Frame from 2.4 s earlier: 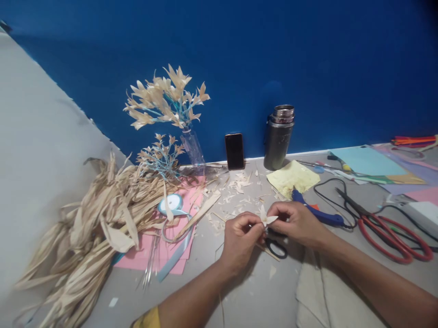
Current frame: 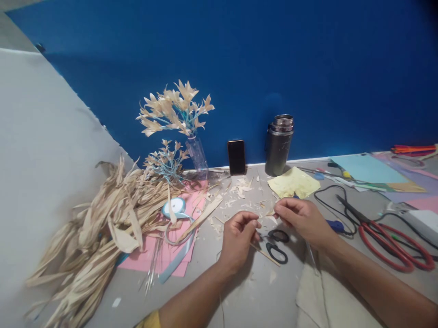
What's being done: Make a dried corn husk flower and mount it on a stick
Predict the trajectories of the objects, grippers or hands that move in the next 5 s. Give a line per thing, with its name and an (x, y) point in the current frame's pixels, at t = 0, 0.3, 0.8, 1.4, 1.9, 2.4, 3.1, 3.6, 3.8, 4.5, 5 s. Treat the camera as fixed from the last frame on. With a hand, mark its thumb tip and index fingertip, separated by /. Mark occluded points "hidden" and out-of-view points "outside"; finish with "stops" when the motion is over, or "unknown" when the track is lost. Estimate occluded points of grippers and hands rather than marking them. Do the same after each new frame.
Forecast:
small corn husk flower: (271, 220) (278, 211) (271, 227) (268, 227) (263, 222) (265, 224) (263, 223) (263, 222) (262, 220) (271, 231) (262, 225)
left hand: (260, 220)/(258, 221) (237, 202)/(238, 221) (271, 231)/(270, 235) (270, 234)/(267, 239) (266, 230)/(260, 236) (267, 232)/(264, 237) (268, 233)/(263, 241) (266, 228)/(261, 236) (265, 227)/(260, 232) (269, 235)/(268, 243) (264, 226)/(261, 221)
right hand: (272, 206)/(277, 219) (279, 202)/(283, 216) (270, 214)/(277, 228) (269, 215)/(274, 230) (268, 219)/(271, 229) (265, 229)/(269, 231) (266, 224)/(268, 229) (268, 221)/(269, 226) (271, 213)/(270, 220) (271, 229)/(270, 227) (263, 227)/(261, 218)

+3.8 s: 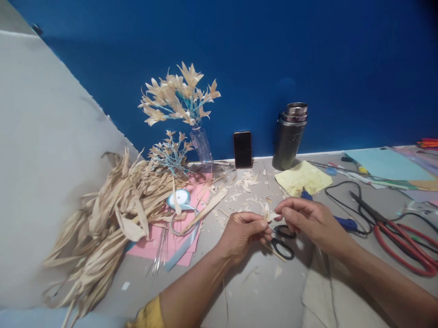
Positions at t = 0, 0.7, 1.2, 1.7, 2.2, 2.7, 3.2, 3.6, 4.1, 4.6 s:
small corn husk flower: (269, 215) (278, 227) (269, 220) (256, 211) (249, 206) (248, 205) (250, 209) (250, 209) (251, 211) (253, 213)
small black-handled scissors: (281, 241) (281, 241) (281, 241) (278, 240) (279, 213) (289, 210) (282, 207) (282, 212) (282, 221) (284, 222)
left hand: (272, 223)/(267, 228) (277, 231)/(274, 238) (272, 222)/(268, 216) (258, 210)/(254, 209) (249, 205)/(247, 204) (246, 207)/(247, 207) (250, 210)/(250, 210) (251, 210)/(250, 210) (251, 213)/(251, 211) (253, 214)/(253, 211)
right hand: (280, 209)/(277, 216) (278, 225)/(277, 223) (270, 223)/(267, 213) (289, 235)/(288, 237) (283, 209)/(286, 217) (286, 211)/(277, 212) (286, 207)/(275, 200) (282, 223)/(280, 216) (283, 230)/(294, 230) (288, 226)/(296, 234)

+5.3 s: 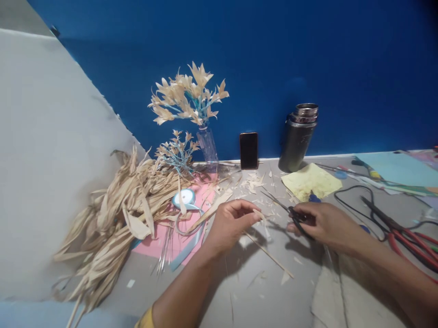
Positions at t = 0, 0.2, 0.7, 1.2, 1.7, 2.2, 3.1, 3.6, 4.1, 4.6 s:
small corn husk flower: (261, 218) (261, 219) (258, 221) (263, 218) (261, 208) (257, 210) (240, 202) (244, 202) (240, 202) (269, 215)
small black-handled scissors: (292, 215) (287, 222) (283, 229) (285, 230) (286, 233) stops
small corn husk petal: hidden hidden hidden hidden hidden hidden hidden (254, 180) (256, 182) (277, 215)
left hand: (263, 216)/(260, 212) (261, 215)/(258, 211) (257, 219)/(253, 214) (265, 222)/(257, 218) (260, 217)/(254, 212) (261, 214)/(255, 213) (241, 204)/(234, 207) (243, 204)/(240, 205) (240, 202)/(238, 203) (271, 216)/(265, 216)
right hand: (287, 224)/(303, 228) (289, 230)/(300, 229) (292, 237)/(294, 232) (300, 238)/(300, 233) (291, 233)/(293, 237) (284, 224)/(290, 232) (275, 182)/(274, 186) (254, 183)/(256, 178) (259, 182)/(258, 182) (284, 222)/(272, 203)

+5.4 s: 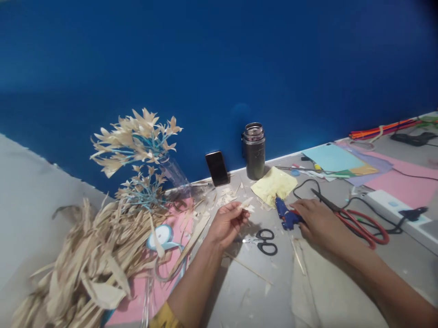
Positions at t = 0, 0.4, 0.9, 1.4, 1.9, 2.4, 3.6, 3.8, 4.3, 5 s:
small corn husk flower: (247, 207) (263, 212) (269, 222) (266, 212) (261, 204) (261, 202) (259, 204) stops
blue hot glue gun: (289, 216) (281, 202) (281, 202) (289, 215) (291, 215) (287, 222) (282, 228) (282, 228) (285, 225) (282, 227)
left hand: (245, 208)/(242, 207) (259, 209)/(255, 212) (265, 222)/(263, 224) (264, 212)/(261, 213) (259, 204)/(256, 204) (257, 203)/(255, 203) stops
right hand: (304, 222)/(290, 210) (278, 215)/(274, 218) (273, 215)/(276, 223) (305, 218)/(289, 208) (306, 221)/(294, 212) (301, 223)/(287, 216) (294, 223)/(283, 220) (293, 224)/(282, 223) (297, 223)/(285, 219) (297, 226)/(282, 222)

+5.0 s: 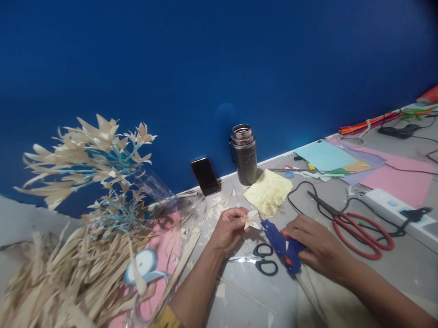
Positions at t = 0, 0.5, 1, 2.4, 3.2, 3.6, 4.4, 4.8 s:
small corn husk flower: (252, 220) (253, 220) (252, 221) (251, 223) (274, 251) (279, 259) (254, 221) (255, 220)
blue hot glue gun: (282, 245) (282, 246) (283, 244) (281, 246) (283, 229) (315, 236) stops
small corn husk petal: (287, 245) (287, 246) (287, 243) (286, 245) (280, 246) (276, 247) (267, 212) (267, 214)
left hand: (248, 221)/(247, 221) (249, 221)/(247, 221) (248, 222)/(247, 221) (248, 223)/(246, 222) (272, 251)/(269, 249) (278, 255)/(274, 254) (251, 226)/(248, 220) (252, 228)/(245, 220)
right hand: (298, 240)/(282, 238) (298, 242)/(281, 240) (299, 240)/(282, 237) (299, 242)/(281, 238) (281, 225)/(278, 231) (285, 247)/(288, 255) (268, 207)/(271, 210) (268, 208)/(269, 211)

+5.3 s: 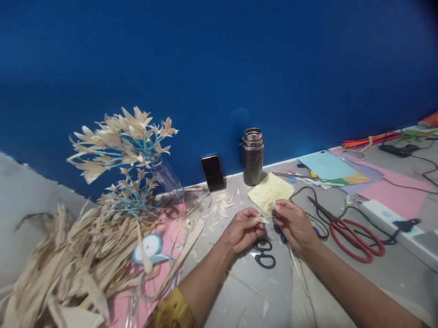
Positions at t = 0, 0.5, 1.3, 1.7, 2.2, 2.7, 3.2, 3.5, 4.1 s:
small corn husk petal: (272, 210) (269, 217) (268, 215) (268, 215) (266, 214) (265, 213) (263, 210) (263, 211) (266, 215)
left hand: (260, 222)/(257, 217) (269, 222)/(260, 211) (264, 216)/(257, 210) (264, 215)/(256, 211) (263, 215)/(256, 210) (261, 215)/(262, 211) (260, 215)/(257, 213) (262, 217)/(256, 214) (266, 219)/(261, 217)
right hand: (273, 206)/(275, 208) (272, 211)/(273, 212) (270, 212)/(272, 212) (269, 213)/(272, 213) (268, 214)/(269, 215) (268, 214)/(269, 215) (270, 210)/(267, 207) (267, 213)/(266, 211) (267, 213)/(270, 218)

